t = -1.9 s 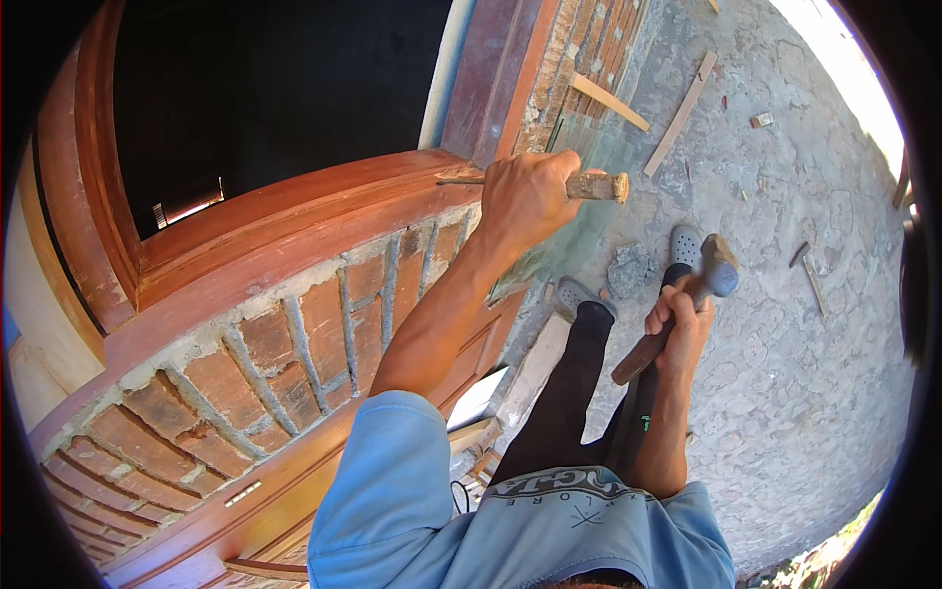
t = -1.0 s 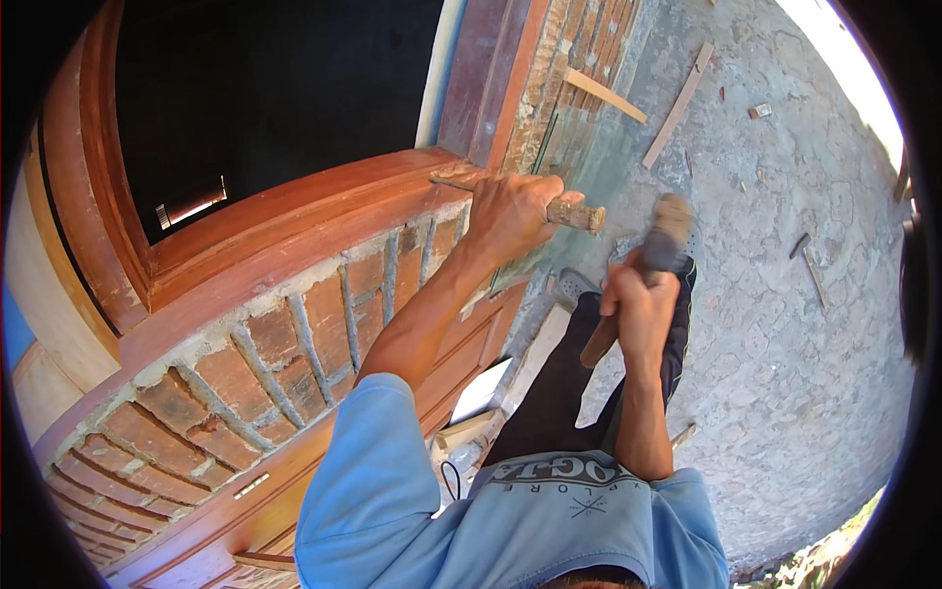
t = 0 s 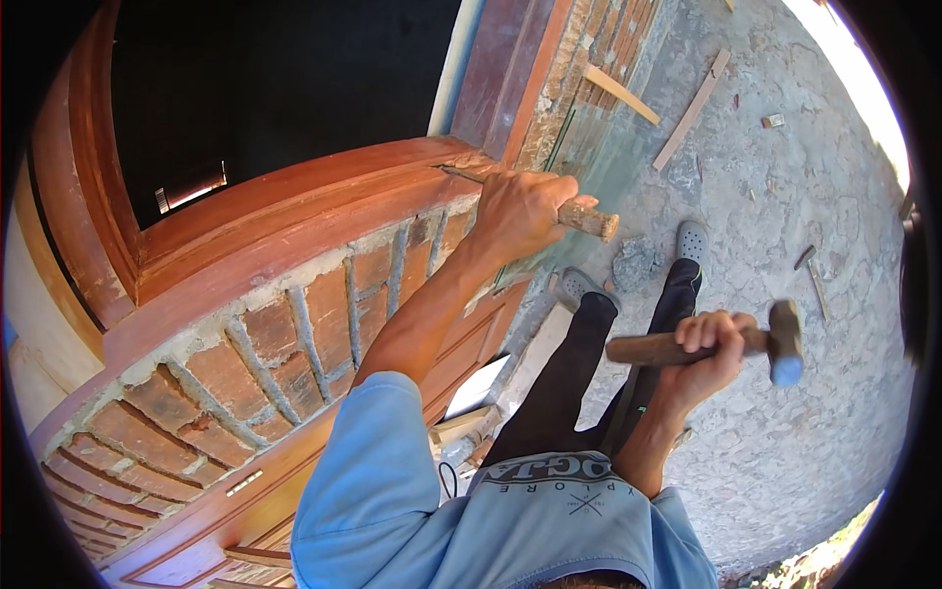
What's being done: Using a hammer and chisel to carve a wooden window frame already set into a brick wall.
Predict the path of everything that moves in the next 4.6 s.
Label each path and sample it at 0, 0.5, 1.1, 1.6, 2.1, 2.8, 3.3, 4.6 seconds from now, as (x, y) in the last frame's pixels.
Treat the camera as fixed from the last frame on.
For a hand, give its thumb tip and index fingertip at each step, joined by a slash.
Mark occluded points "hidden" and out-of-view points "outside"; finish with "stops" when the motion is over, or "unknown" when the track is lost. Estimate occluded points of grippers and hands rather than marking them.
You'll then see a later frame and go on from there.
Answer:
wood-handled chisel: (531, 200) (533, 203) (555, 195) (546, 190) (543, 193) (529, 193) (542, 198) (523, 197)
club hammer with dark wooden handle: (724, 345) (661, 292) (701, 316) (715, 311) (699, 311) (681, 328) (682, 344) (682, 296)
left hand: (589, 207)/(555, 207) (593, 192)/(553, 191) (627, 201)/(584, 206) (613, 184)/(578, 192) (607, 198)/(567, 201) (586, 215)/(551, 207) (603, 208)/(561, 205) (578, 202)/(555, 202)
right hand: (711, 314)/(712, 325) (639, 284)/(641, 300) (687, 303)/(695, 311) (709, 287)/(714, 297) (663, 278)/(666, 282) (660, 317)/(668, 323) (667, 331)/(675, 337) (658, 290)/(659, 294)

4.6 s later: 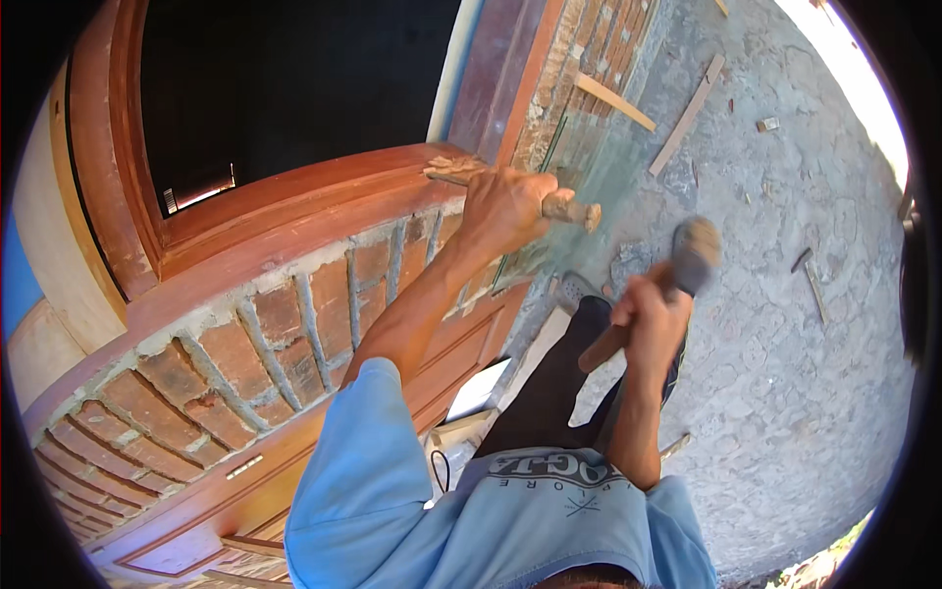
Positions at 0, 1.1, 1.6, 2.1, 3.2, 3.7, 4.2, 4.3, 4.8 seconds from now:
wood-handled chisel: (515, 196) (494, 230) (517, 191) (516, 192) (495, 217) (514, 184) (506, 203) (495, 207) (495, 204)
club hammer with dark wooden handle: (665, 290) (639, 295) (695, 298) (651, 256) (651, 296) (712, 310) (593, 277) (597, 281) (626, 304)
left hand: (567, 201)/(545, 201) (552, 234)/(523, 233) (577, 191)/(544, 195) (575, 183)/(542, 191) (543, 239)/(517, 233) (567, 186)/(541, 189) (562, 203)/(529, 207) (550, 202)/(515, 206) (553, 206)/(514, 209)
right hand: (642, 284)/(643, 288) (621, 288)/(630, 295) (677, 283)/(684, 291) (636, 245)/(641, 256) (627, 292)/(635, 302) (690, 274)/(697, 287) (606, 278)/(615, 280) (578, 278)/(584, 280) (599, 295)/(606, 304)

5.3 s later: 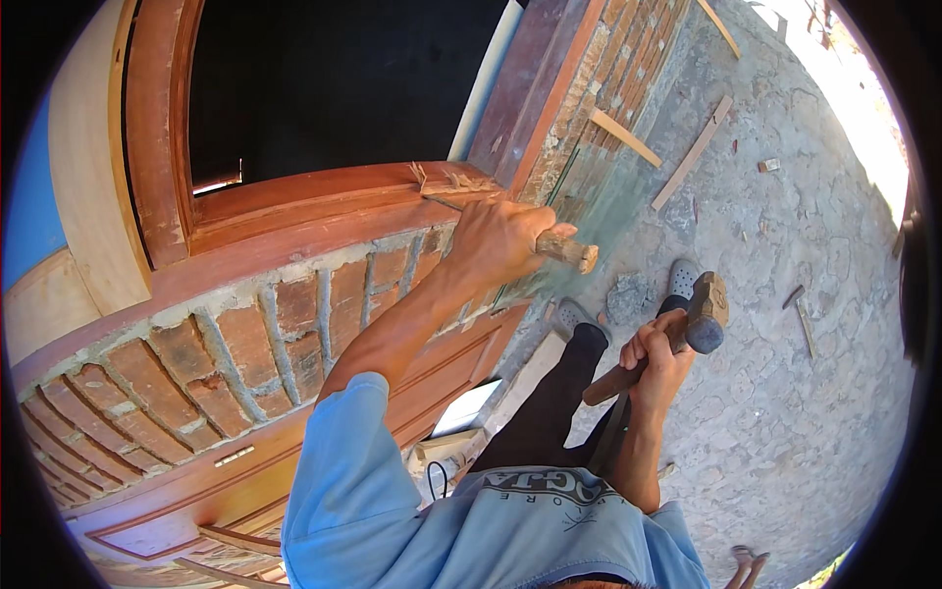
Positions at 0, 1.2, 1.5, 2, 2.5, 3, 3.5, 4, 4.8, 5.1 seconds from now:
wood-handled chisel: (514, 228) (491, 229) (508, 222) (499, 217) (497, 224) (485, 224) (486, 223) (492, 224) (476, 217) (463, 227)
club hammer with dark wooden handle: (668, 339) (583, 293) (621, 315) (646, 339) (678, 337) (627, 304) (627, 325) (655, 355) (626, 297) (564, 291)
left hand: (556, 237)/(533, 235) (553, 232)/(512, 237) (559, 229)/(524, 229) (553, 233)/(514, 232) (549, 233)/(515, 235) (545, 228)/(505, 231) (534, 228)/(510, 225) (535, 237)/(521, 230) (533, 217)/(492, 228) (528, 233)/(494, 232)
right hand: (653, 323)/(662, 329) (567, 303)/(570, 300) (611, 314)/(618, 319) (626, 329)/(633, 334) (658, 323)/(669, 329) (601, 303)/(608, 306) (594, 315)/(605, 321) (624, 349)/(636, 354) (594, 300)/(604, 300) (538, 301)/(548, 301)

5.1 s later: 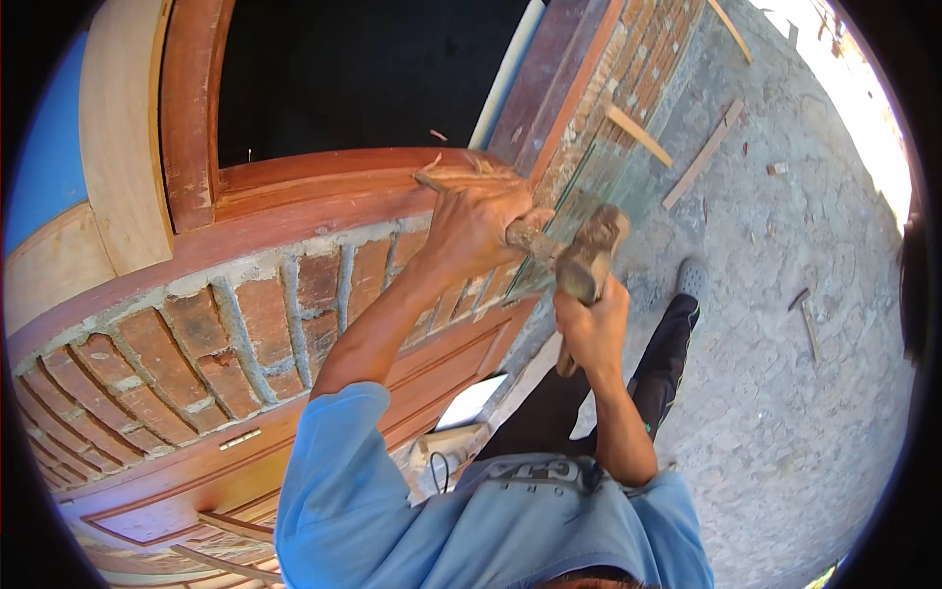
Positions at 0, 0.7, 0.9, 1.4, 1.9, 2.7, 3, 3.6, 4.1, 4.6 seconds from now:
wood-handled chisel: (492, 218) (498, 220) (507, 220) (498, 217) (469, 251) (505, 213) (487, 219) (483, 233) (480, 210) (452, 253)
club hammer with dark wooden handle: (586, 284) (661, 330) (689, 337) (665, 330) (650, 332) (684, 336) (674, 353) (669, 343) (597, 286) (610, 335)
left hand: (555, 227)/(521, 224) (546, 244)/(519, 239) (564, 232)/(525, 230) (543, 228)/(526, 221) (528, 259)/(495, 259) (553, 221)/(521, 220) (540, 216)/(506, 220) (541, 237)/(505, 237) (529, 216)/(507, 210) (503, 262)/(469, 261)
right hand: (562, 293)/(570, 294) (633, 324)/(641, 329) (660, 325)/(670, 332) (612, 309)/(617, 317) (613, 326)/(622, 329) (636, 307)/(647, 319) (600, 315)/(614, 323) (634, 334)/(645, 340) (573, 297)/(577, 290) (565, 338)/(575, 334)

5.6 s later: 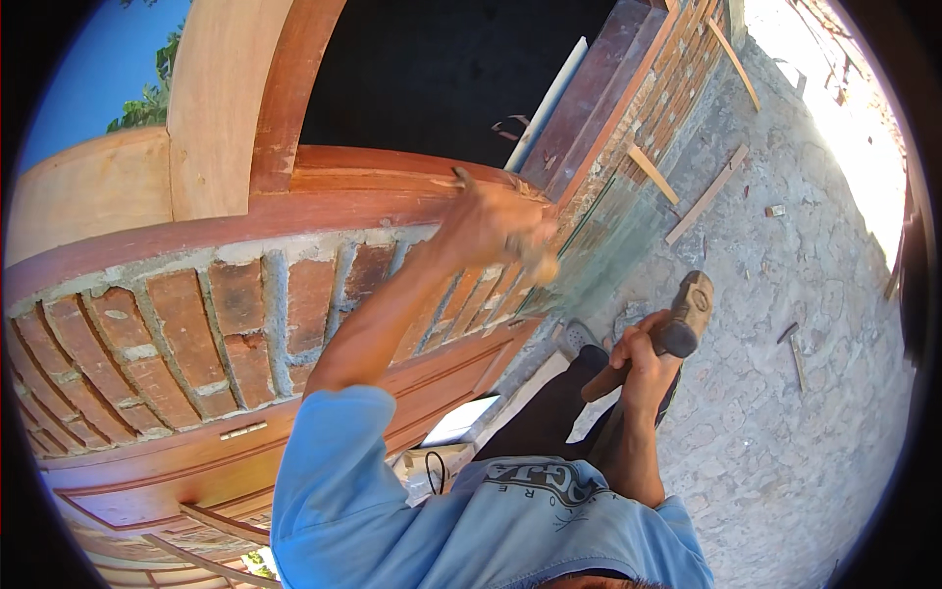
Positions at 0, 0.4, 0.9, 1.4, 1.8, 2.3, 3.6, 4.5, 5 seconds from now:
wood-handled chisel: (505, 225) (610, 236) (559, 228) (551, 222) (555, 237) (544, 237) (520, 306) (670, 314) (713, 172)
club hammer with dark wooden handle: (658, 336) (733, 377) (729, 348) (643, 313) (704, 343) (645, 292) (667, 347) (618, 40) (605, 60)
left hand: (558, 260)/(529, 254) (662, 263)/(630, 246) (604, 246)/(574, 238) (595, 242)/(564, 241) (600, 255)/(563, 251) (584, 249)/(549, 246) (556, 332)/(535, 326) (685, 302)/(674, 316) (743, 208)/(692, 165)
right hand: (635, 332)/(643, 335) (727, 360)/(730, 370) (718, 336)/(723, 346) (615, 316)/(622, 321) (677, 342)/(685, 347) (618, 305)/(624, 309) (650, 342)/(655, 341) (618, 60)/(595, 54) (706, 146)/(698, 173)

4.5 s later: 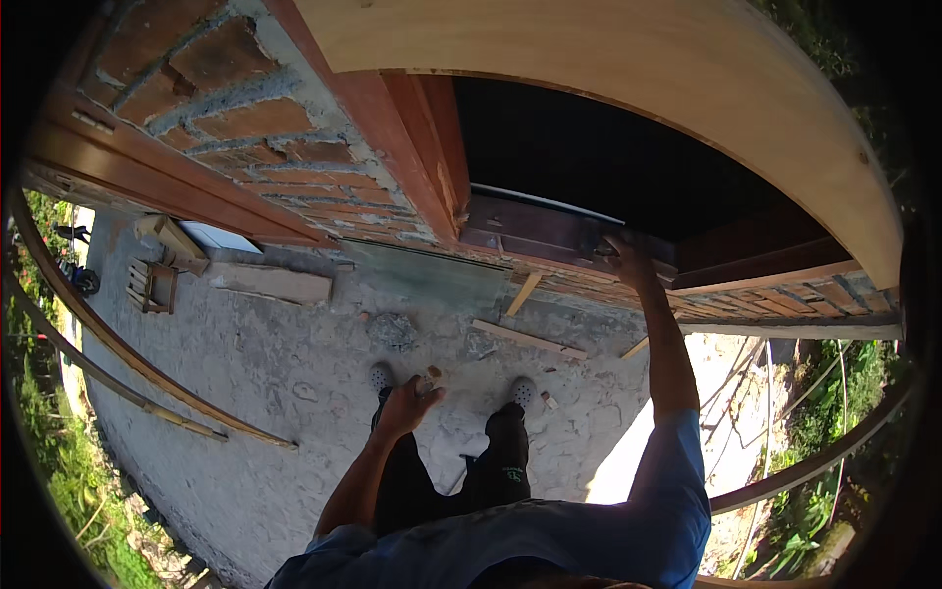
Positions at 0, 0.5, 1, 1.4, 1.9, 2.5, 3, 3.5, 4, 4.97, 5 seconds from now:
wood-handled chisel: (424, 384) (548, 375) (552, 390) (517, 293) (501, 281) (504, 270) (508, 276) (486, 277) (450, 302) (441, 290) (442, 282)
club hammer with dark wooden handle: (624, 253) (600, 247) stops
left hand: (441, 392)/(424, 386) (536, 413)/(545, 361) (450, 219)/(461, 212) (519, 393)/(506, 368) (470, 428)/(462, 428) (469, 425)/(467, 430) (471, 427)/(469, 432) (471, 426)/(471, 431) (425, 354)/(440, 344) (426, 313)/(434, 300) (426, 312)/(434, 300)
right hand: (605, 252)/(605, 231) (564, 357)/(540, 357) (555, 390)/(547, 382) (527, 307)/(523, 301) (500, 280)/(506, 281) (510, 265)/(516, 269) (506, 281)/(513, 284) (491, 282)/(497, 285) (457, 300)/(436, 302) (448, 281)/(428, 311) (446, 278)/(427, 307)

